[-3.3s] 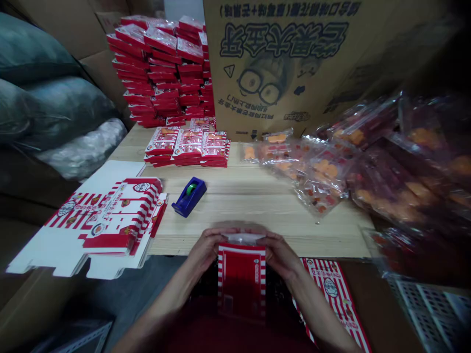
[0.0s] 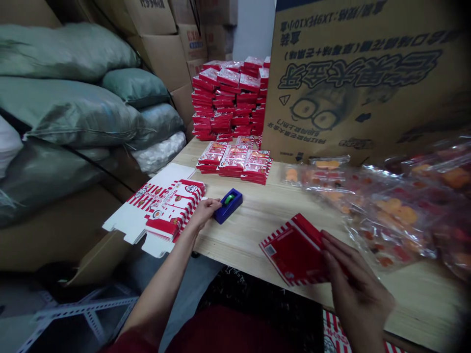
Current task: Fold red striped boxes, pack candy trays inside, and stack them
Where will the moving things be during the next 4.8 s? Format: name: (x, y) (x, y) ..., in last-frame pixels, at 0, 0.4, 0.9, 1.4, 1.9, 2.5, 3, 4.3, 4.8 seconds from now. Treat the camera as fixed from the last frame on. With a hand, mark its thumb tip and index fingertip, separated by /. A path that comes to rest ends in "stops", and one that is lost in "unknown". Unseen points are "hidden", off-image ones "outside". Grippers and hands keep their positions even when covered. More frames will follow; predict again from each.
red striped candy box: (296, 252) (284, 242) (286, 244) (292, 241) (280, 251) (206, 147) (211, 148) (215, 150) (215, 150)
red striped candy box: (177, 207) (177, 207) (177, 207) (177, 207) (177, 207) (177, 207) (177, 207) (267, 256) (281, 277)
left hand: (223, 204)/(220, 208) (215, 215)/(211, 222) (297, 239)/(277, 212) (284, 233)/(279, 218) (257, 257)/(254, 238) (197, 156)/(194, 155) (202, 152)/(195, 149) (251, 238)/(248, 219) (278, 250)/(277, 234)
right hand: (327, 258)/(321, 244) (305, 251)/(298, 242) (302, 253)/(298, 248) (305, 250)/(297, 235) (269, 291)/(257, 276) (296, 267)/(292, 257) unknown

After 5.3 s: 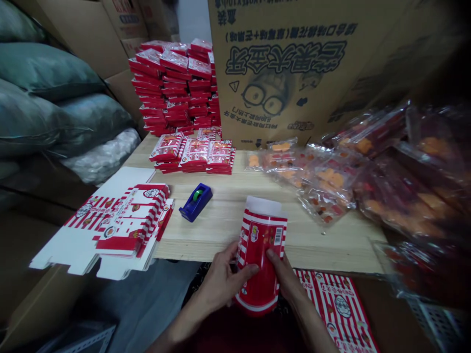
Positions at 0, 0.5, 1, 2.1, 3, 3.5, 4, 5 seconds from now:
red striped candy box: (261, 257) (251, 253) (256, 252) (255, 262) (240, 285) (239, 279) (241, 276) (244, 287)
left hand: (258, 264)/(258, 245) (240, 247)/(245, 249) (238, 231)/(233, 211) (236, 229)/(237, 215) (224, 242)/(227, 243) (225, 232)/(220, 219) (226, 235)/(229, 229) (232, 247)/(237, 246)
right hand: (265, 247)/(259, 240) (272, 255)/(262, 233) (265, 245)/(263, 233) (277, 238)/(279, 218) (262, 241)/(252, 239) (255, 236)/(255, 239) (259, 234)/(251, 225) (261, 246)/(257, 250)

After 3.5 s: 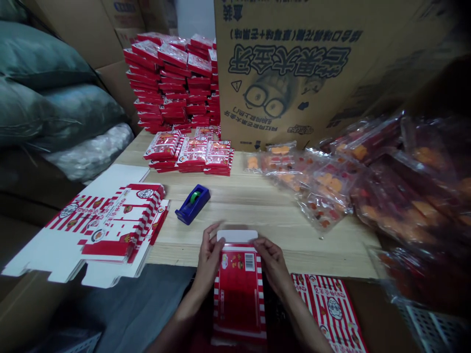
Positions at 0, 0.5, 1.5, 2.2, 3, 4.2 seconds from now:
red striped candy box: (240, 288) (243, 286) (245, 298) (245, 290) (247, 296) (247, 297)
left hand: (224, 237)/(219, 224) (226, 241)/(229, 235) (232, 253)/(236, 253) (239, 242)/(245, 244) (236, 258)/(244, 250) (238, 255)/(247, 252)
right hand: (256, 242)/(255, 245) (260, 241)/(252, 230) (262, 253)/(258, 257) (252, 246)/(248, 243) (260, 254)/(251, 247) (260, 256)/(249, 250)

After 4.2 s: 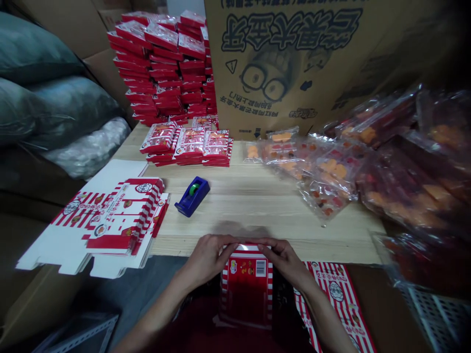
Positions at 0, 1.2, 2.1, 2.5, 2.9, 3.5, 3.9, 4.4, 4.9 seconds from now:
red striped candy box: (247, 285) (248, 285) (249, 288) (247, 289) (247, 285) (245, 284) (267, 262) (260, 269) (262, 230)
left hand: (237, 245)/(247, 243) (237, 247)/(244, 240) (240, 259)/(252, 243) (232, 257)/(242, 245) (233, 253)/(240, 242) (232, 246)/(239, 244) (193, 211)/(182, 199) (186, 198)/(182, 203) unknown
right hand: (260, 246)/(249, 241) (265, 247)/(252, 239) (270, 258)/(259, 246) (262, 257)/(252, 246) (262, 254)/(252, 244) (261, 250)/(254, 242) (294, 236)/(288, 227) (291, 241)/(285, 232) (301, 226)/(300, 216)

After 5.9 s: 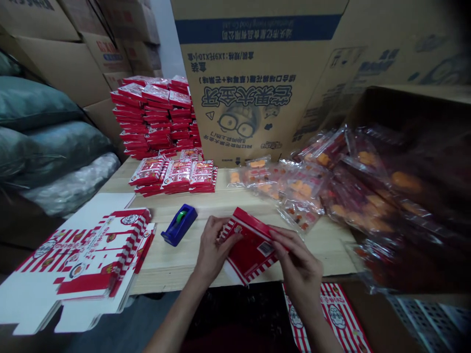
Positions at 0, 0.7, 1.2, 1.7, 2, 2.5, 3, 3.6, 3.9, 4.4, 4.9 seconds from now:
red striped candy box: (249, 246) (226, 257) (226, 245) (228, 243) (228, 243) (228, 243) (220, 245) (227, 252) (230, 256) (232, 260) (229, 262)
clear wrapped candy tray: (302, 213) (302, 213) (302, 213) (302, 213) (302, 207) (294, 240) (190, 228) (147, 295) (146, 295) (170, 298) (187, 282)
left hand: (239, 232)/(235, 224) (229, 233)/(230, 227) (226, 227)/(223, 217) (245, 243)/(248, 233) (252, 246)/(255, 238) (260, 251)/(257, 226) (188, 241)/(189, 227) (134, 304)/(121, 298) (131, 309)/(119, 300) (158, 302)/(159, 290) (186, 275)/(188, 266)
right hand: (274, 245)/(268, 232) (253, 233)/(247, 230) (325, 236)/(327, 229) (331, 251)/(340, 240) (298, 226)/(302, 209) (313, 272)/(309, 254) (238, 253)/(240, 214) (228, 278)/(215, 235) (230, 282)/(217, 239) (232, 285)/(218, 243) (230, 287)/(214, 247)

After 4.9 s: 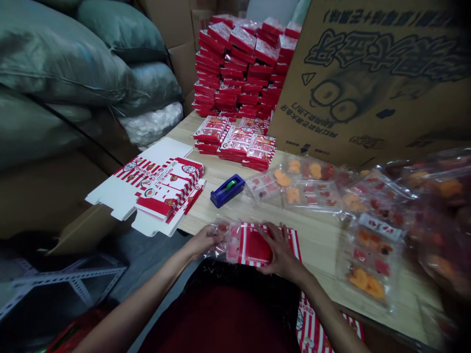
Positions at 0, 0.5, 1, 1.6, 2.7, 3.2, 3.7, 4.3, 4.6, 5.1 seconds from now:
red striped candy box: (266, 245) (276, 250) (266, 248) (282, 236) (275, 272) (274, 282) (270, 287) (270, 290) (269, 286) (267, 285)
clear wrapped candy tray: (227, 242) (237, 235) (241, 230) (272, 200) hidden hidden hidden hidden hidden hidden
left hand: (229, 236)/(228, 229) (238, 232)/(236, 227) (243, 230)/(243, 218) (266, 235)/(273, 213) (272, 236)/(274, 229) (265, 231)/(274, 237) (265, 250)/(267, 249) (268, 251)/(273, 257) (271, 253)/(278, 249) (272, 249)/(273, 251)
right hand: (259, 265)/(257, 225) (262, 267)/(269, 228) (252, 263)/(267, 227) (261, 250)/(307, 227) (304, 255)/(299, 240) unknown

